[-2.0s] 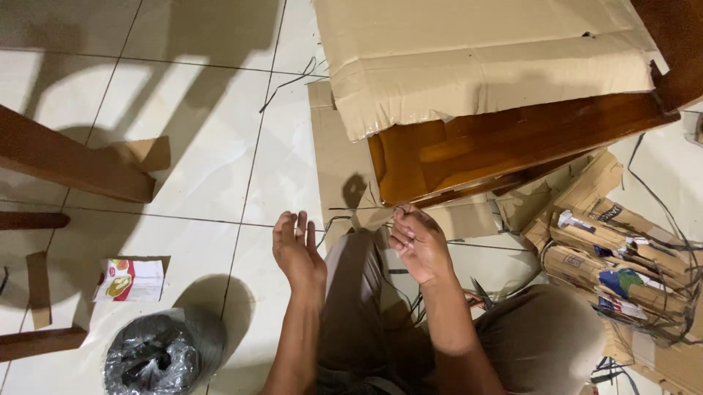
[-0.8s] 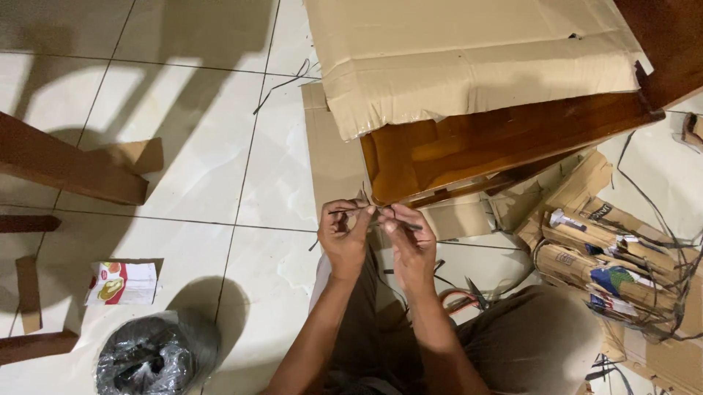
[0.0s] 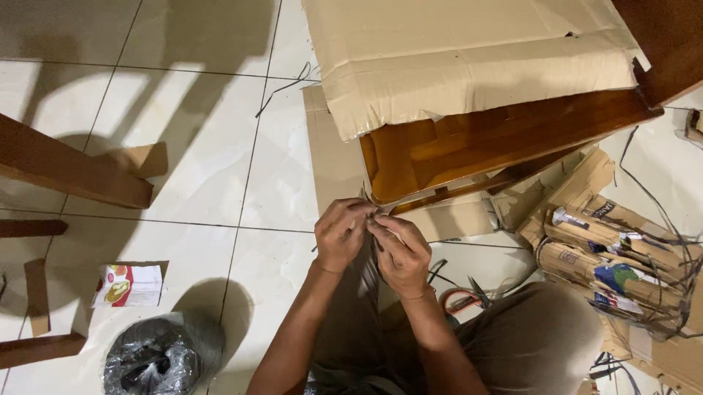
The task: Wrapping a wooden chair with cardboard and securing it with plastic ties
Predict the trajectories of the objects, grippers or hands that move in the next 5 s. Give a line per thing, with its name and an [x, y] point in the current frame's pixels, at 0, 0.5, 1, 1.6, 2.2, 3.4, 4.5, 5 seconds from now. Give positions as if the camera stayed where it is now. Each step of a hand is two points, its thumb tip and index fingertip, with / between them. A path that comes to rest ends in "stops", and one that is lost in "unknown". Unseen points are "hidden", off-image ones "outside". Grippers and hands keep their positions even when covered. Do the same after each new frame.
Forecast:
right hand: [377, 229]/[368, 225] [377, 227]/[362, 222] [381, 216]/[384, 215] [384, 220]/[398, 207] [378, 220]/[380, 218] [384, 218]/[379, 215] [381, 213]/[377, 215] [380, 220]/[383, 217]

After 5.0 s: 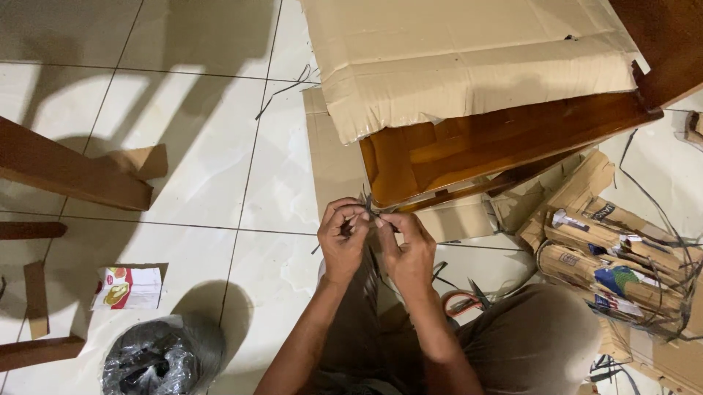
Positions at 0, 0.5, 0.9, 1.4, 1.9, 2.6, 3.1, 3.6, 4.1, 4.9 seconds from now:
dark plastic tie: [370, 210] [371, 212] [377, 213] [370, 214] [371, 220] [377, 219] [384, 232] stops
left hand: [366, 215]/[363, 210] [359, 209]/[360, 205] [366, 210]/[363, 208] [361, 203]/[360, 205] [366, 217]/[364, 216] [380, 228]/[378, 227] [416, 276]/[413, 276] [455, 331]/[448, 320] [467, 325]/[464, 324] [487, 350]/[485, 349]
right hand: [379, 221]/[382, 219] [403, 223]/[402, 226] [394, 233]/[388, 225] [384, 241]/[371, 234] [385, 253]/[372, 245] [399, 280]/[390, 274] [419, 318]/[415, 317] [447, 379]/[448, 376] [490, 360]/[489, 360] [503, 357]/[507, 353]

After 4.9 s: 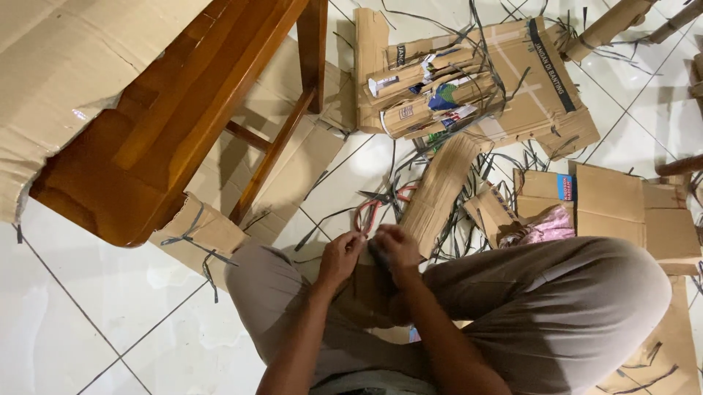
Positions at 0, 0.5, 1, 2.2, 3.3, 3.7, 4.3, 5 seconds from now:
creased cardboard strip with blue label: [439, 192] [439, 192] [439, 192] [446, 186] [514, 183] stops
thin black plastic tie: hidden hidden hidden hidden [400, 231] [401, 229] [400, 224] [389, 222]
left hand: [362, 241]/[363, 240] [354, 252]/[355, 247] [355, 256]/[353, 258] [395, 242]/[395, 238] [403, 237]/[404, 234] [405, 237]/[406, 233] [400, 224]/[400, 228] [389, 214]/[390, 214]
right hand: [377, 234]/[380, 228] [359, 254]/[362, 249] [352, 235]/[353, 223] [430, 229]/[446, 221] [495, 229]/[484, 236] [446, 240]/[449, 242] [409, 239]/[410, 216] [446, 239]/[444, 230]

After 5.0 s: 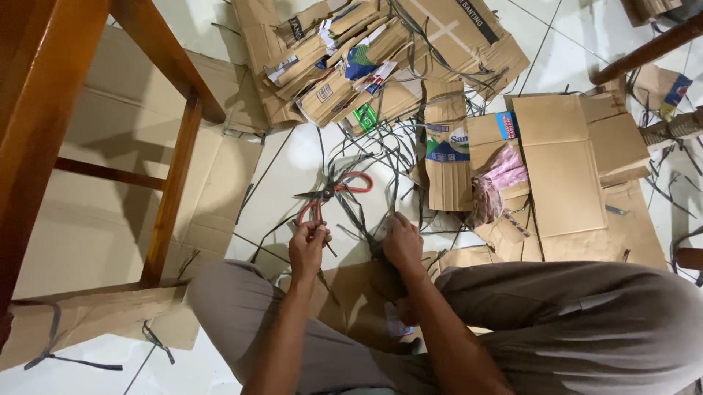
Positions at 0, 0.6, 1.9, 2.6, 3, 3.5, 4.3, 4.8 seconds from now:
thin black plastic tie: [323, 234] [329, 231] [332, 224] [326, 233] [300, 245] [226, 273] [156, 297] [75, 370]
left hand: [321, 226]/[322, 225] [334, 230]/[328, 221] [334, 232]/[331, 223] [324, 227]/[332, 225] [260, 238]/[267, 232] [221, 280]/[229, 272] [157, 381]/[131, 370] outside
right hand: [389, 231]/[385, 221] [403, 189]/[408, 183] [375, 231]/[378, 212] [330, 248]/[325, 244] [338, 252]/[339, 244] [264, 302]/[260, 266] [164, 315]/[153, 307] [101, 367]/[79, 360]

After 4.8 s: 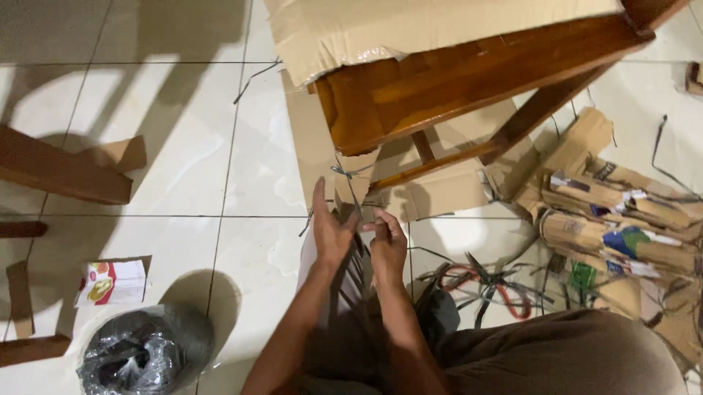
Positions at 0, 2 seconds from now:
left hand: [359, 213]/[324, 180] [370, 194]/[344, 154]
right hand: [382, 223]/[378, 209] [396, 177]/[398, 182]

